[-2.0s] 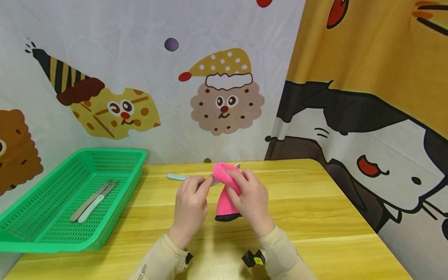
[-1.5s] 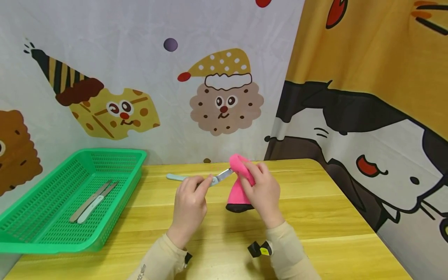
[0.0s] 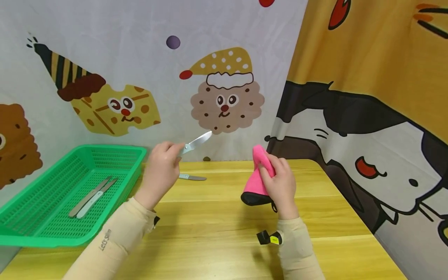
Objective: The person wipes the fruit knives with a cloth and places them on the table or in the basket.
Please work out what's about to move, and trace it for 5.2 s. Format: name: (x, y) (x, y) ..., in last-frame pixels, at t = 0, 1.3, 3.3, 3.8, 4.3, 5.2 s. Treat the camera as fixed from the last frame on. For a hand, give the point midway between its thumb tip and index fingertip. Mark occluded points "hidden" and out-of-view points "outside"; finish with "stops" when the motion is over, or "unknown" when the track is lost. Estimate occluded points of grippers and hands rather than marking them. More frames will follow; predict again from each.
fruit knife with light blue handle: (190, 146) (109, 145) hidden hidden (110, 200) (110, 200)
left hand: (181, 151) (104, 150) unknown

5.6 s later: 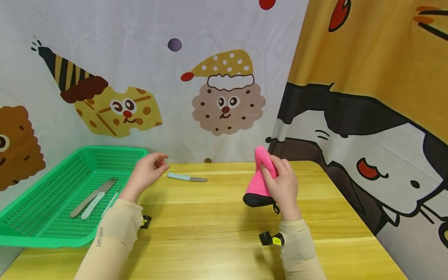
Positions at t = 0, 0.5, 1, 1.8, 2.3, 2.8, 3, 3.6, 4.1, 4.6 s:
pink cloth with black trim: (260, 178) (260, 178) (260, 178) (260, 178) (260, 178) (257, 179) (254, 179) (249, 177) (233, 185) (228, 189)
fruit knife with light blue handle: (188, 178) (188, 178) (188, 178) (189, 180) (190, 178) (194, 164) (201, 162) (207, 167) (213, 178) (217, 183)
left hand: (169, 162) (184, 168) (188, 176) (186, 184) (186, 184) (197, 169) (203, 166) (210, 173) (218, 185) (219, 191)
right hand: (265, 161) (266, 161) (265, 162) (264, 162) (265, 162) (262, 162) (260, 163) (252, 165) (230, 176) (225, 181)

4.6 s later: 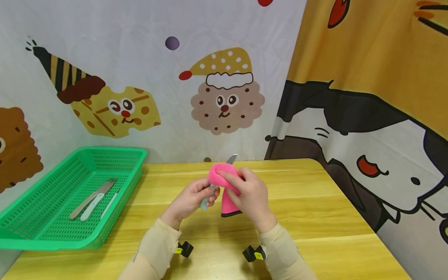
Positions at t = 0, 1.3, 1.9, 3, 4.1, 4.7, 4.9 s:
pink cloth with black trim: (228, 189) (251, 174) (229, 188) (254, 175) (234, 184) (235, 183) (241, 179)
fruit knife with light blue handle: (216, 183) (211, 172) (217, 183) (220, 182) (215, 175) (220, 181) (223, 181)
left hand: (218, 191) (216, 179) (222, 185) (222, 187) (219, 181) (223, 186) (225, 187)
right hand: (224, 181) (253, 163) (228, 178) (258, 163) (233, 174) (235, 173) (244, 168)

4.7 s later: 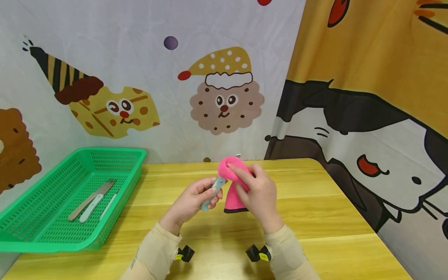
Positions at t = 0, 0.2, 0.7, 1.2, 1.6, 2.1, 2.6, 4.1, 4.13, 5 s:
pink cloth with black trim: (234, 184) (241, 180) (257, 172) (258, 172) (257, 173) (254, 174) (237, 184) (245, 180) (246, 180) (235, 187)
fruit knife with light blue handle: (220, 182) (222, 182) (219, 181) (206, 171) (198, 163) (196, 158) (206, 163) (218, 174) (218, 174) (211, 171)
left hand: (223, 187) (225, 188) (222, 186) (209, 174) (199, 168) (190, 163) (198, 167) (213, 175) (213, 175) (207, 172)
right hand: (235, 174) (243, 168) (262, 160) (264, 159) (263, 160) (258, 162) (239, 172) (251, 165) (252, 165) (238, 172)

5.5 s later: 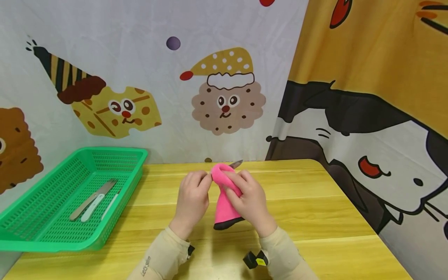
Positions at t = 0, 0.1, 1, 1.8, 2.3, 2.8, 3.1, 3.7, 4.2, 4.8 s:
pink cloth with black trim: (226, 197) (227, 196) (243, 184) (249, 179) (235, 190) (228, 196) (229, 194) (245, 184) (254, 179) (256, 177)
right hand: (225, 181) (225, 181) (249, 167) (253, 166) (234, 177) (225, 182) (228, 180) (248, 168) (260, 163) (262, 162)

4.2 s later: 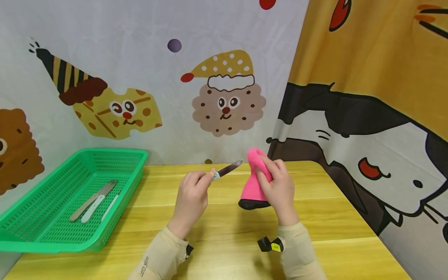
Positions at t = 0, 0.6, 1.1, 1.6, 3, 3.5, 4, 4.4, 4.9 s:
pink cloth with black trim: (254, 180) (256, 178) (257, 178) (256, 180) (255, 181) (255, 181) (254, 183) (244, 191) (228, 219)
fruit knife with light blue handle: (218, 174) (212, 169) (193, 141) (136, 133) hidden hidden (110, 198) stops
left hand: (214, 175) (207, 171) (186, 146) (132, 139) unknown
right hand: (260, 164) (262, 163) (262, 163) (261, 164) (259, 165) (260, 165) (257, 167) (238, 178) (216, 212)

